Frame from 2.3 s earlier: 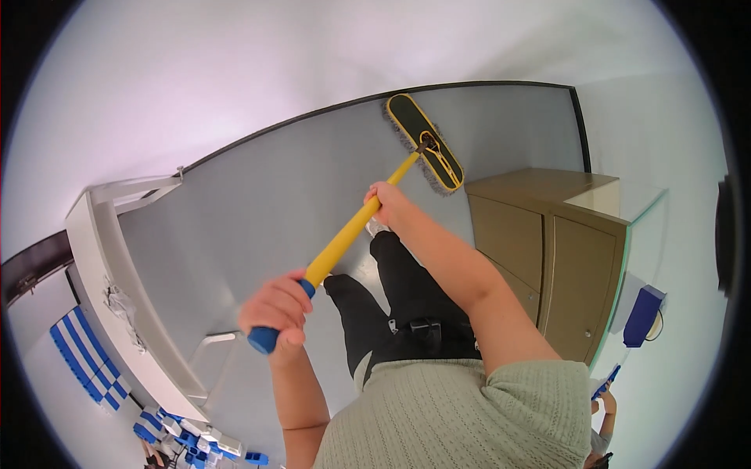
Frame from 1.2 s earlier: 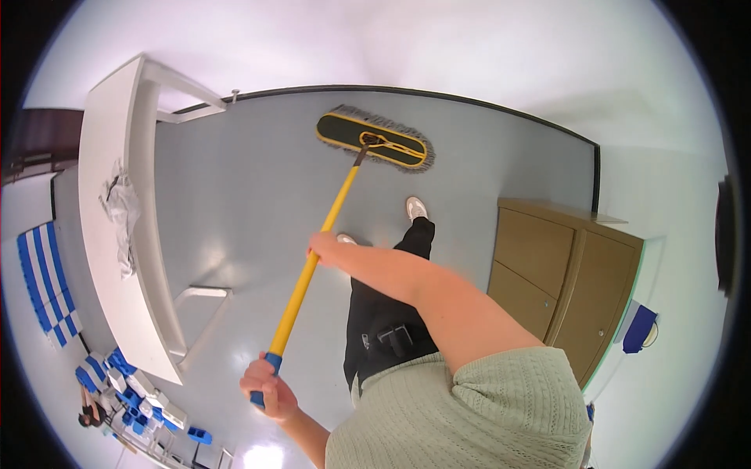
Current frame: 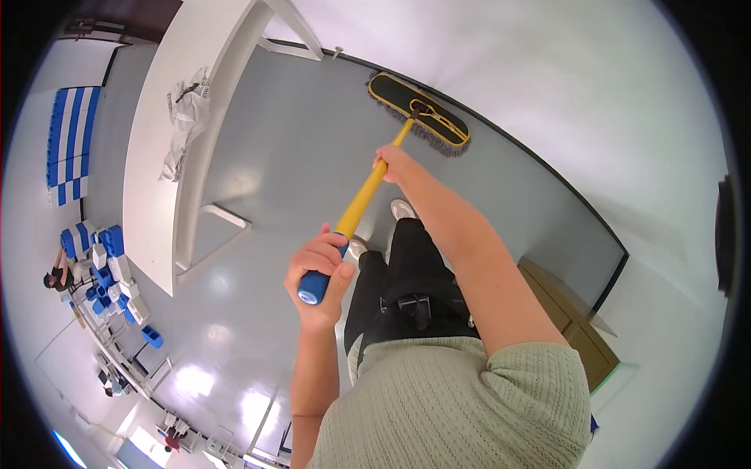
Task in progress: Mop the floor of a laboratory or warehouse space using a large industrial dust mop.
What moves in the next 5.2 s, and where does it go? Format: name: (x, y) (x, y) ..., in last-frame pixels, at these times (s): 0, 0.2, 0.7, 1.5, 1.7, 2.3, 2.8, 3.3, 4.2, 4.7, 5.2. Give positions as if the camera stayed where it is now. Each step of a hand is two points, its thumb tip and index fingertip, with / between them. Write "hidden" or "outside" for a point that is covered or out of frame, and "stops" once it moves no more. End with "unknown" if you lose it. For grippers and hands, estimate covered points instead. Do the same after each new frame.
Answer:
yellow-handled dust mop: (393, 148) (376, 166) (314, 240) (320, 225) (313, 175) (301, 172) (277, 261) (288, 244) (468, 231) (331, 241) (288, 240)
left hand: (351, 264)/(332, 269) (315, 292)/(302, 296) (226, 364)/(224, 361) (260, 369)/(257, 358) (261, 325)/(255, 313) (260, 307)/(253, 292) (228, 376)/(225, 365) (208, 345)/(208, 324) (372, 289)/(393, 267) (210, 308)/(221, 288) (167, 301)/(175, 286)
right hand: (381, 150)/(383, 150) (363, 176)/(364, 175) (302, 257)/(301, 254) (300, 269)/(306, 264) (300, 216)/(300, 217) (303, 207)/(305, 212) (266, 300)/(268, 298) (258, 265)/(268, 262) (444, 224)/(441, 227) (281, 240)/(286, 241) (227, 263)/(233, 255)

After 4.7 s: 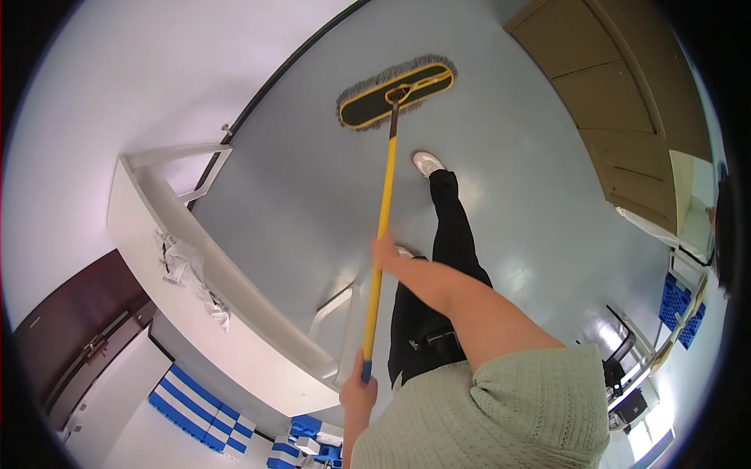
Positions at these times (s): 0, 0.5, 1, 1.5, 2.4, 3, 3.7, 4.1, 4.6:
yellow-handled dust mop: (387, 196) (374, 251) (446, 75) (471, 71) (438, 177) (518, 57) (465, 221) (429, 248) (558, 151)
left hand: (372, 378)/(358, 350) (349, 419)/(341, 400) (443, 225)/(425, 190) (464, 216)/(450, 177) (378, 353)/(374, 320) (519, 179)/(508, 140) (379, 387)/(383, 354) (367, 411)/(365, 387) (543, 293)/(533, 258)
right hand: (368, 257)/(374, 253) (357, 330)/(356, 320) (422, 110)/(438, 102) (450, 100)/(463, 97) (402, 220)/(413, 215) (492, 78)/(494, 87) (428, 250)/(434, 253) (392, 289)/(393, 294) (527, 166)/(531, 166)

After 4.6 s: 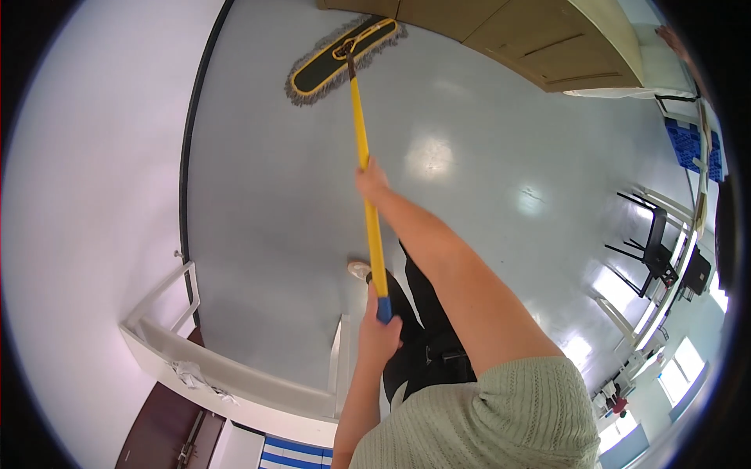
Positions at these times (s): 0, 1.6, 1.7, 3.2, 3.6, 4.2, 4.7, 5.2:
yellow-handled dust mop: (361, 136) (451, 251) (388, 258) (398, 308) (392, 204) (300, 174) (294, 280) (233, 171)
left hand: (397, 320)/(372, 285) (394, 424)/(384, 403) (392, 412)/(381, 389) (380, 448)/(372, 436) (400, 365)/(394, 355) (331, 342)/(330, 332) (330, 427)/(319, 411) (256, 325)/(259, 308)
right hand: (358, 167)/(371, 157) (389, 296)/(387, 302) (383, 284)/(385, 284) (381, 345)/(388, 340) (393, 222)/(399, 221) (324, 197)/(329, 197) (311, 305)/(320, 299) (270, 212)/(273, 209)

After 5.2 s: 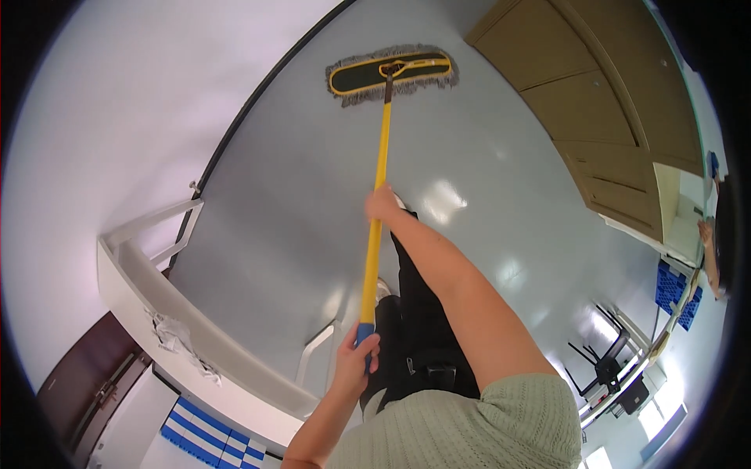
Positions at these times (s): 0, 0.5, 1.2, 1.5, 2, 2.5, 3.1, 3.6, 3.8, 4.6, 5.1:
yellow-handled dust mop: (383, 157) (375, 129) (374, 193) (356, 95) (378, 133) (369, 191) (427, 13) (404, 67) (395, 107) (368, 255) (321, 136)
left hand: (380, 338)/(369, 317) (373, 298)/(374, 288) (352, 387)/(359, 376) (372, 244)/(379, 247) (369, 325)/(370, 316) (363, 398)/(354, 389) (438, 104)/(428, 108) (393, 207)/(385, 201) (377, 271)/(367, 265) (361, 430)/(355, 424) (353, 308)/(348, 302)
right hand: (374, 212)/(378, 209) (370, 164)/(379, 164) (359, 263)/(364, 261) (355, 147)/(357, 152) (361, 189)/(369, 185) (356, 265)/(366, 255) (411, 44)/(427, 36) (391, 104)/(408, 95) (380, 151)/(398, 141) (360, 299)/(364, 300) (345, 151)/(348, 155)

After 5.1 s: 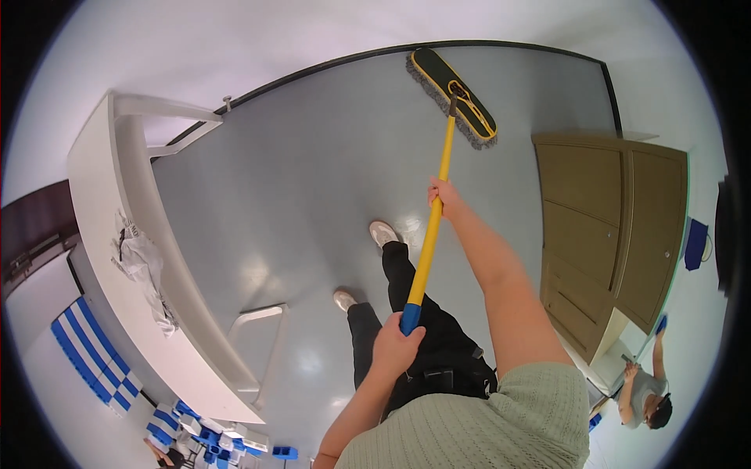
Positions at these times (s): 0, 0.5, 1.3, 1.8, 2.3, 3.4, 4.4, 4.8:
yellow-handled dust mop: (445, 164) (369, 212) (278, 342) (296, 345) (231, 300) (235, 293) (317, 279) (311, 321)
left hand: (417, 329)/(404, 320) (355, 383)/(347, 373) (344, 452)/(348, 453) (356, 454)/(363, 454) (298, 395)/(308, 395) (324, 395)/(318, 380) (381, 418)/(362, 397) (347, 442)/(333, 426)
right hand: (433, 179)/(433, 185) (362, 224)/(364, 225) (304, 358)/(308, 346) (318, 374)/(325, 360) (254, 305)/(252, 291) (257, 301)/(262, 303) (323, 283)/(326, 286) (314, 324)/(318, 332)

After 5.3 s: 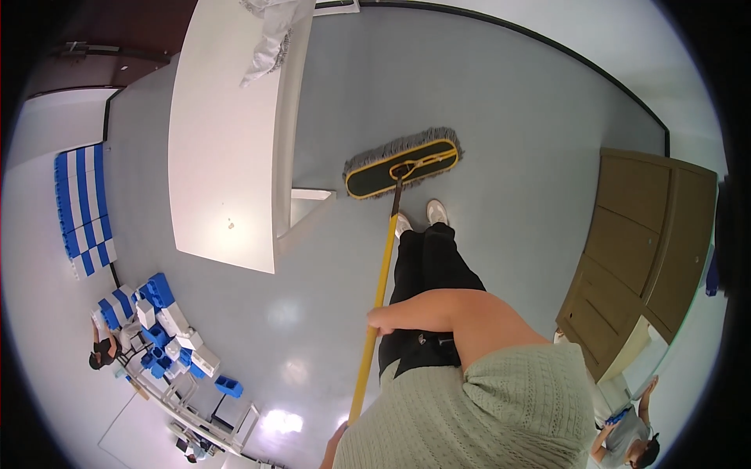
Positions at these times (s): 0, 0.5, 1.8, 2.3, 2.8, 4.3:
yellow-handled dust mop: (385, 267) (440, 196) (325, 296) (378, 271) (526, 186) (368, 302)
left hand: (363, 395)/(354, 372) (400, 388)/(391, 365) (276, 399)/(276, 382) (303, 400)/(309, 386) (481, 319)/(479, 311) (270, 386)/(272, 380)
right hand: (366, 305)/(366, 309) (396, 262)/(396, 264) (300, 318)/(306, 315) (337, 312)/(339, 310) (496, 182)/(495, 186) (319, 322)/(324, 318)

